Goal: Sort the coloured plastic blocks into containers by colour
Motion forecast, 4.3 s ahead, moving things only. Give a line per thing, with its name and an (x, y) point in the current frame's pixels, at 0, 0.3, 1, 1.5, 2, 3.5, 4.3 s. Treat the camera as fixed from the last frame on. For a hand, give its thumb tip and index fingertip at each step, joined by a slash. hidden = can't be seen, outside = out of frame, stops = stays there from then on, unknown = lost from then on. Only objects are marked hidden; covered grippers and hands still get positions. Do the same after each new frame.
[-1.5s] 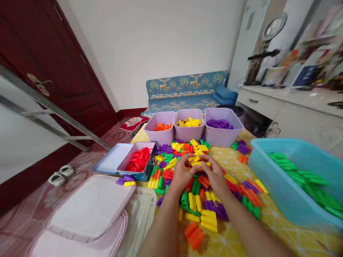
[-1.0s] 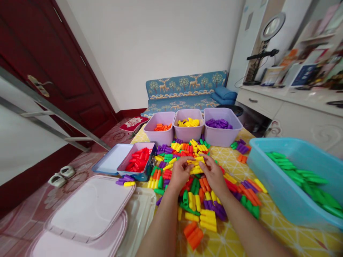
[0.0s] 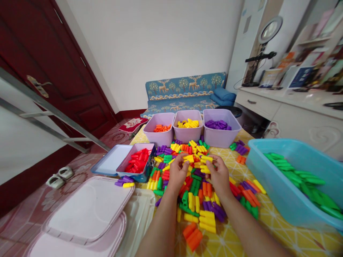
bunch of yellow blocks: (205, 163) (202, 166) (197, 133) hidden hidden hidden hidden
left hand: (189, 162)/(189, 155) (187, 159)/(188, 157) (184, 162)/(187, 159) (182, 164)/(177, 150) (186, 166)/(186, 155) (193, 175)/(196, 164) (186, 168)/(190, 161)
right hand: (206, 160)/(208, 158) (204, 161)/(203, 159) (195, 131)/(196, 127) (188, 152)/(188, 145) (194, 169)/(189, 157) (205, 169)/(200, 160) (203, 164)/(202, 164)

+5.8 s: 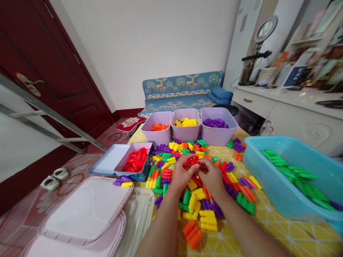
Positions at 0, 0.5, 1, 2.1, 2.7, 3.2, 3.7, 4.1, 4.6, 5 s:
bunch of red blocks: (192, 161) (187, 158) (168, 152) hidden hidden hidden hidden hidden hidden hidden
bunch of green blocks: hidden hidden hidden hidden (188, 163) (184, 156) (196, 162) (200, 162) (281, 157) hidden
left hand: (198, 164)/(196, 156) (190, 159)/(189, 152) (168, 150)/(168, 148) (188, 179)/(189, 162) (188, 168)/(191, 159) (189, 160)/(187, 157) (193, 161)/(193, 158) (195, 165)/(194, 154) (191, 164)/(191, 154) (180, 158)/(177, 150)
right hand: (195, 166)/(196, 165) (198, 163)/(200, 155) (199, 163)/(199, 156) (193, 169)/(190, 164) (194, 171)/(190, 160) (196, 165)/(200, 158) (201, 162)/(201, 159) (201, 161)/(202, 158) (306, 146)/(275, 141) (204, 156)/(205, 151)

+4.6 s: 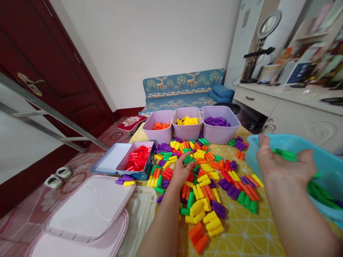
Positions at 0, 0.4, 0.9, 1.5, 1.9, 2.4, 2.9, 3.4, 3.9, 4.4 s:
bunch of green blocks: hidden hidden (191, 170) (193, 168) (189, 172) (195, 164) (290, 147) hidden hidden hidden
left hand: (193, 163)/(193, 152) (182, 157)/(178, 149) (183, 160)/(186, 154) (187, 155)/(188, 153) (180, 152)/(185, 154) (185, 154)/(189, 157) (184, 154)/(188, 158) (190, 164)/(191, 153) (187, 159)/(186, 151) (170, 151)/(177, 148)
right hand: (312, 144)/(279, 139) (206, 155)/(207, 149) (200, 163)/(200, 155) (199, 163)/(196, 157) (191, 175)/(187, 165) (196, 164)/(196, 160) (278, 144)/(269, 133) (204, 158)/(203, 153) (208, 151)/(193, 148) (193, 172)/(191, 162)

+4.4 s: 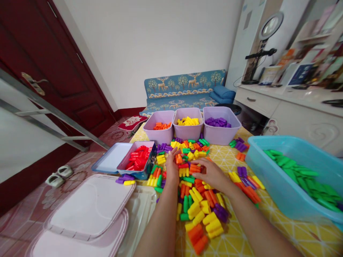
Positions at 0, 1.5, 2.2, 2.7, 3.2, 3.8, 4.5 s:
orange plastic block: (179, 159) (178, 159) (182, 155) (172, 154) hidden hidden hidden
left hand: (171, 151)/(178, 148) (185, 153)/(184, 155) (182, 154)/(181, 147) (169, 151)/(171, 148) unknown
right hand: (193, 172)/(191, 163) (196, 158)/(193, 162) (195, 159)/(194, 159) (196, 159)/(195, 160) (197, 159)/(195, 161) (198, 159)/(197, 159) (202, 163)/(200, 149)

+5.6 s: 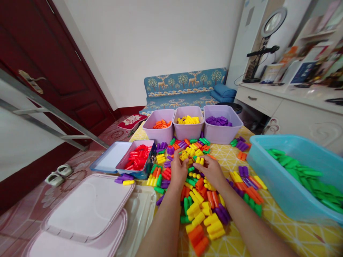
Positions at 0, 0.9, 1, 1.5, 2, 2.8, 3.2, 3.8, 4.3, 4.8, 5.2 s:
yellow plastic block: (199, 161) (191, 115) hidden hidden hidden hidden hidden hidden hidden hidden hidden
yellow plastic block: hidden hidden hidden (194, 158) (192, 121) hidden hidden hidden hidden hidden hidden
pile of mixed coloured blocks: (200, 183) (200, 183) (200, 183) (200, 183) (200, 183) (200, 183) (202, 183) (197, 181) (193, 176) (193, 169) (193, 172)
left hand: (186, 160)/(183, 150) (184, 159)/(182, 149) (184, 159)/(182, 149) (185, 160)/(187, 150) (184, 161)/(187, 152) (182, 158)/(185, 152) (182, 158)/(186, 153) (182, 159)/(187, 154) (180, 155)/(183, 152) (191, 148)/(195, 146) (160, 174)/(164, 170)
right hand: (194, 163)/(196, 160) (199, 131)/(199, 125) (193, 142)/(193, 138) (195, 162)/(194, 158) (202, 134)/(201, 131) (192, 153)/(192, 149) (232, 178)/(230, 167) (215, 165)/(215, 158) (198, 247)/(186, 218) (191, 182)/(185, 172) (172, 210)/(165, 206)

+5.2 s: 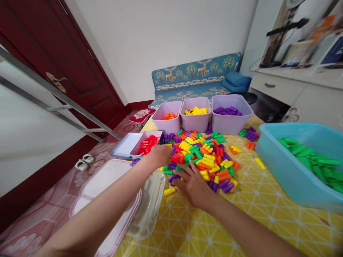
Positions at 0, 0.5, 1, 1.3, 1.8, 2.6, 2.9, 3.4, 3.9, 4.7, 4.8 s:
pile of mixed coloured blocks: (199, 159) (199, 159) (201, 158) (203, 158) (203, 158) (204, 156) (203, 156) (204, 156) (203, 156) (207, 156) (208, 156)
left hand: (168, 159)/(172, 156) (169, 167)/(173, 156) (180, 159)/(182, 150) (198, 141)/(196, 130) (171, 155)/(174, 149) (174, 140)/(177, 133) (179, 141)/(176, 135) (179, 143)/(177, 138) (184, 151)/(185, 144) (182, 168)/(186, 153) (185, 164)/(187, 151)
right hand: (179, 189)/(173, 185) (174, 202)/(170, 196) (189, 171)/(189, 161) (191, 168)/(192, 157) (194, 167)/(195, 156) (193, 168)/(193, 156) (193, 168)/(193, 156) (181, 184)/(178, 172) (187, 174)/(187, 164) (188, 172)/(188, 161) (190, 171)/(190, 158)

